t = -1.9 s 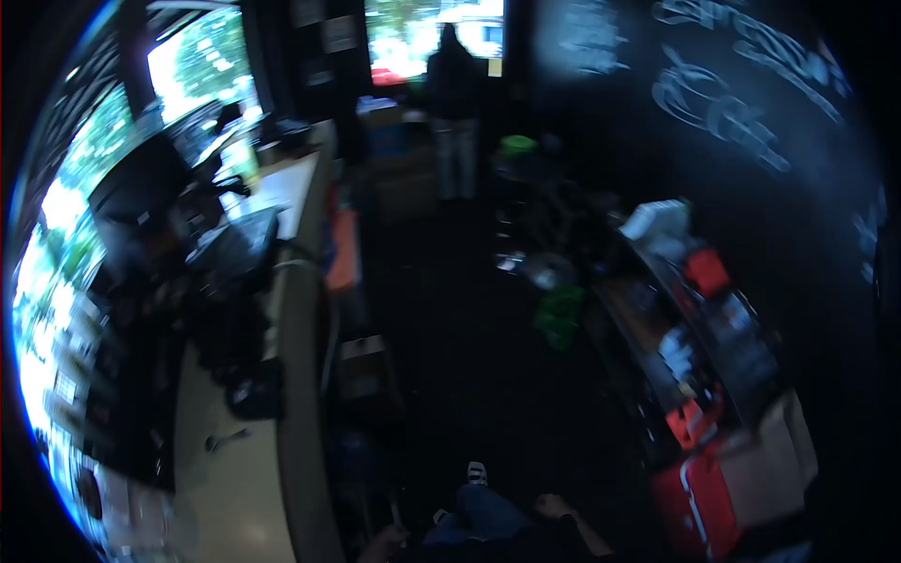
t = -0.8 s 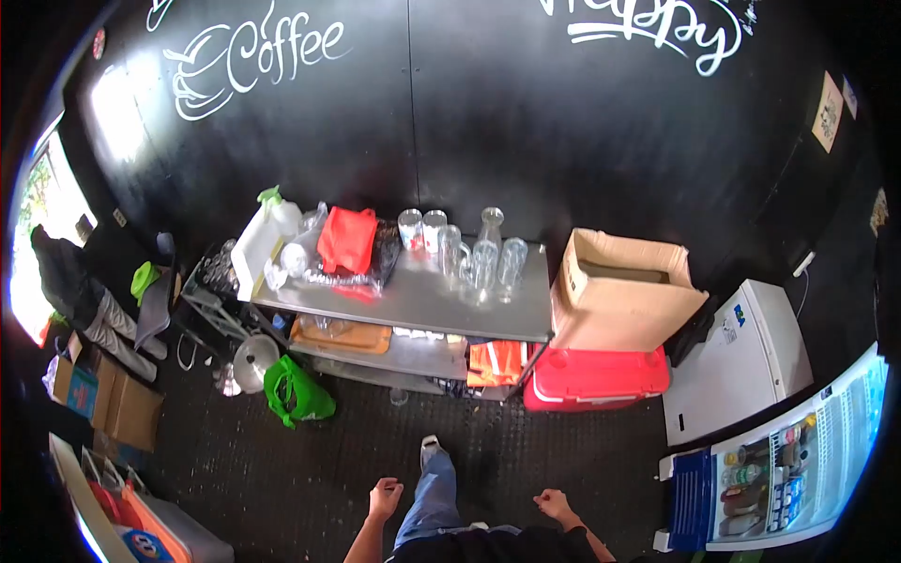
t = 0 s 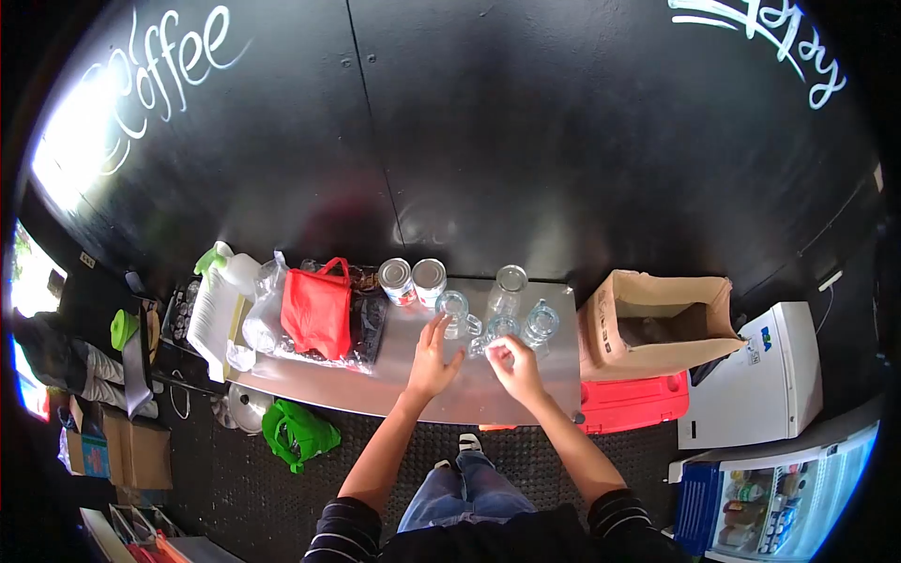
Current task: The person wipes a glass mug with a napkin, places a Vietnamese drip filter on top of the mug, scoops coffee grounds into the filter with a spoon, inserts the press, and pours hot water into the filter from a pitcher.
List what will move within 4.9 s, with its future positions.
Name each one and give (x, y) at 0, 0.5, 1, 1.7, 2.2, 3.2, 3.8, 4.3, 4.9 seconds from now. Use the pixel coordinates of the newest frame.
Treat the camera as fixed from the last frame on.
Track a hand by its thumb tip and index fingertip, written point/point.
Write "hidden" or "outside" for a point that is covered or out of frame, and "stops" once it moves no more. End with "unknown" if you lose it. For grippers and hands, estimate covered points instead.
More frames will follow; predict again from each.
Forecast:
clear glass mug with handle: (452, 314) (447, 314) (444, 314) (457, 327) (491, 392) outside hidden hidden hidden
left hand: (460, 350)/(448, 317) (435, 328)/(424, 299) (400, 357)/(387, 337) (412, 324)/(412, 346) (450, 384)/(438, 407) unknown
right hand: (488, 353)/(492, 349) (447, 322)/(445, 280) (446, 329)/(447, 285) (459, 379)/(471, 325) (465, 450)/(499, 406) unknown

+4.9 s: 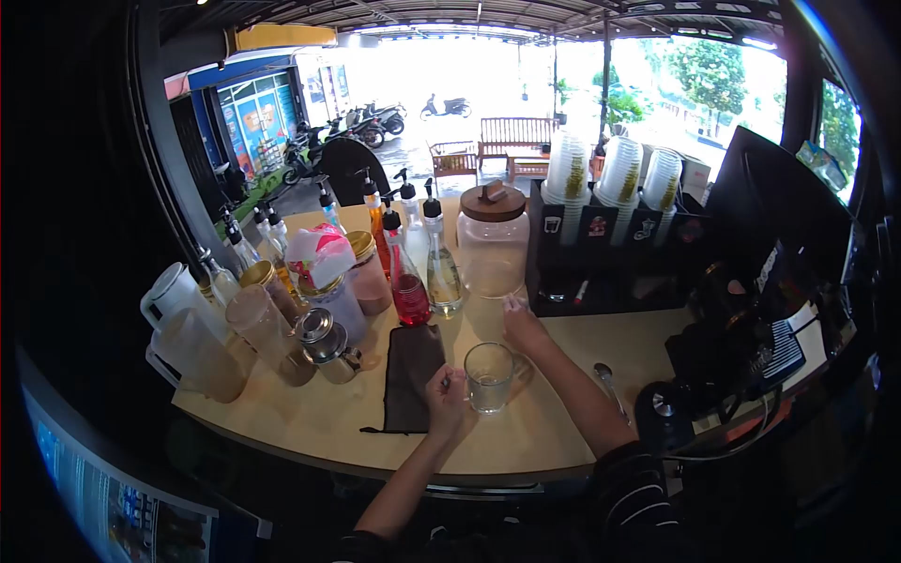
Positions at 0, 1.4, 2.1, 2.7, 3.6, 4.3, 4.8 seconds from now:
clear glass mug with handle: (489, 377) (495, 381) (490, 382) (493, 383) (495, 385) (522, 400) (519, 409)
white paper napkin: (512, 301) (524, 325) (497, 371) (566, 355) (526, 372) (543, 383) (523, 409)
left hand: (460, 368)/(457, 388) (471, 373)/(464, 393) (465, 384)/(468, 389) (465, 384)/(466, 398) (478, 386)/(471, 398) (511, 387)/(501, 393) (517, 397)/(495, 400)
right hand: (505, 324)/(503, 303) (532, 314)/(524, 306) (496, 361)/(499, 339) (561, 369)/(561, 362) (527, 379)/(538, 377) (580, 371)/(583, 369) (534, 411)/(533, 381)

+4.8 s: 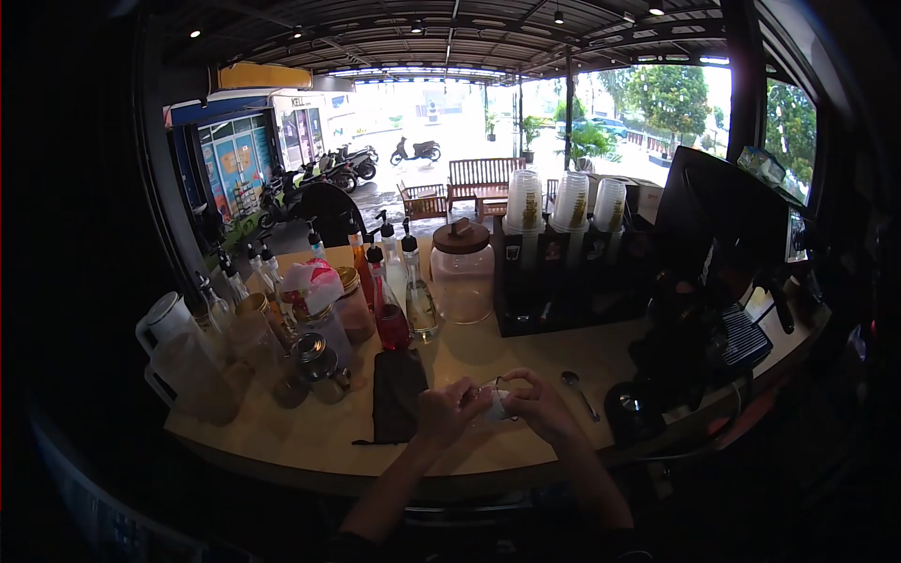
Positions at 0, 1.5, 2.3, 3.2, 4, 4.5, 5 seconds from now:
clear glass mug with handle: (493, 403) (476, 395) (477, 410) (522, 393) (565, 372) (574, 407) (546, 404)
white paper napkin: (497, 404) (471, 380) (476, 372) (536, 359) (563, 356) (531, 377) (547, 372)
left hand: (490, 391)/(471, 397) (467, 374)/(448, 386) (457, 359)/(460, 383) (477, 366)/(488, 385) (545, 391)/(540, 396) (519, 376)/(520, 399) (489, 369)/(496, 395)
right hand: (506, 404)/(503, 380) (498, 405)/(477, 389) (487, 394)/(468, 379) (535, 370)/(537, 353) (564, 372)/(566, 358) (549, 362)/(541, 351) (548, 383)/(546, 367)

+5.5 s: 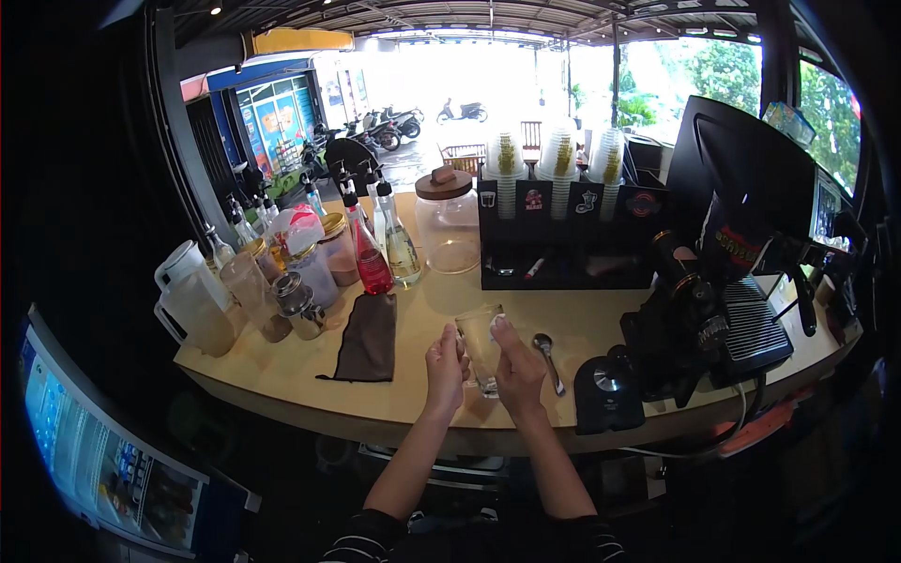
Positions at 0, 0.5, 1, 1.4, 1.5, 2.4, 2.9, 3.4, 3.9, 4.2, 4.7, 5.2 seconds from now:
clear glass mug with handle: (483, 352) (459, 333) (438, 325) stops
white paper napkin: (497, 324) (487, 377) (500, 365) (511, 359) (508, 360) (499, 354) (499, 361) (507, 366) (510, 366) (514, 366) (511, 371) (509, 313)
left hand: (447, 324)/(452, 350) (430, 318)/(438, 338) (399, 308)/(409, 324) (430, 331)/(413, 326) (498, 384)/(478, 359) (470, 349)/(466, 337) (496, 330)/(487, 318) (483, 324)/(470, 313) (500, 363)/(500, 340) (506, 369)/(507, 349) (503, 370)/(500, 360) (416, 348)/(392, 333)
right hand: (506, 345)/(496, 325) (495, 373)/(491, 362) (513, 362)/(514, 354) (523, 353)/(527, 350) (518, 355)/(521, 353) (524, 371)/(532, 348) (505, 378)/(498, 367) (510, 373)/(508, 376) (521, 368)/(522, 349) (523, 370)/(526, 347) (516, 371)/(523, 356) (505, 321)/(514, 300)

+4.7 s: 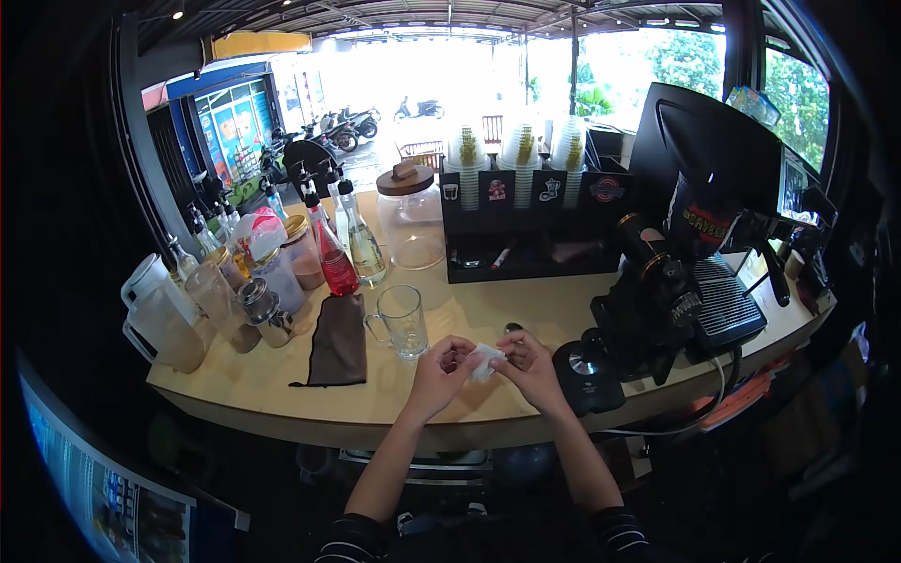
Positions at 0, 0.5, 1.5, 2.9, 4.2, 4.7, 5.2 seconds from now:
white paper napkin: (486, 362) (478, 304) (485, 299) stops
dark brown cloth: (338, 341) (338, 341) (338, 341) (324, 328) (227, 308) (289, 386) (300, 377)
left hand: (478, 361)/(474, 352) (388, 346)/(363, 333) (336, 382)/(332, 374) (324, 341)/(314, 322) (174, 282)/(173, 275) (227, 387)/(232, 374) (253, 403)/(251, 389)
right hand: (492, 361)/(498, 346) (475, 313)/(482, 291) (450, 334)/(452, 315) (322, 315)/(318, 306) (261, 301)/(273, 297) (332, 383)/(336, 379) (338, 392)/(341, 386)

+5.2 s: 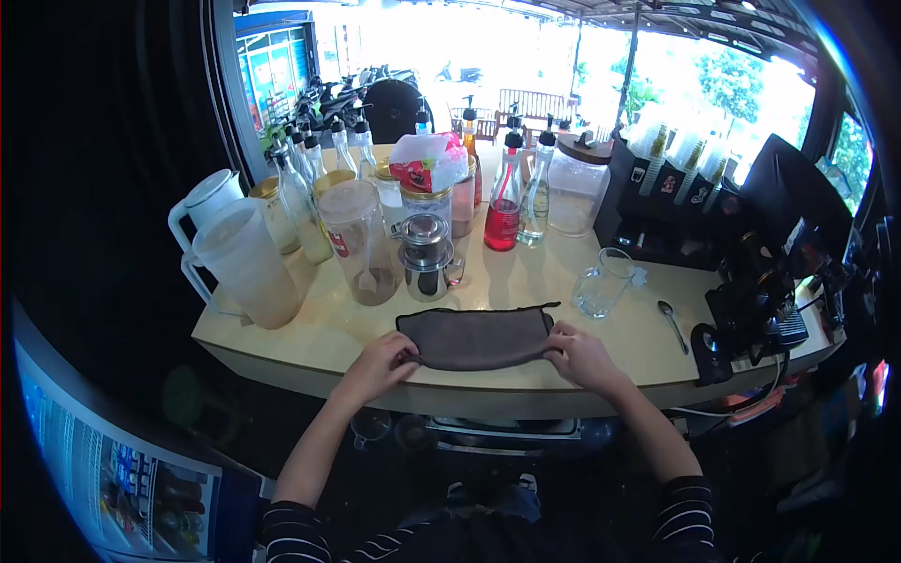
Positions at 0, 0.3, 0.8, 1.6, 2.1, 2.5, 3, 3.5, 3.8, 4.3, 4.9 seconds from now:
dark brown cloth: (476, 339) (489, 323) (503, 347) (470, 339) (458, 333) stops
steel Vietnamese drip filter: (424, 241) (424, 241) (424, 241) (424, 241) (424, 239) (428, 234) (515, 229) (623, 250) (619, 255) (612, 259) (610, 260)
round steel filter lid: (422, 227) (422, 227) (422, 227) (422, 227) (424, 227) (428, 221) (520, 211) (633, 233) (629, 239) (636, 235) (652, 230)
left hand: (417, 372)/(414, 355) (393, 323)/(392, 313) (485, 328)/(490, 318) (446, 374)/(441, 333) (437, 356)/(425, 333) (438, 357)/(425, 331) (494, 288)/(471, 248) (622, 285)/(587, 219) (627, 289)/(599, 232) (629, 286)/(597, 230) (629, 293)/(590, 231)
right hand: (549, 357)/(550, 351) (578, 299)/(579, 297) (522, 324)/(510, 285) (483, 341)/(480, 313) (408, 257)/(440, 214) (415, 249)/(446, 206) (509, 246)/(534, 193) (629, 266)/(643, 216) (630, 270)/(636, 219) (637, 261)/(631, 200) (664, 221)/(643, 225)

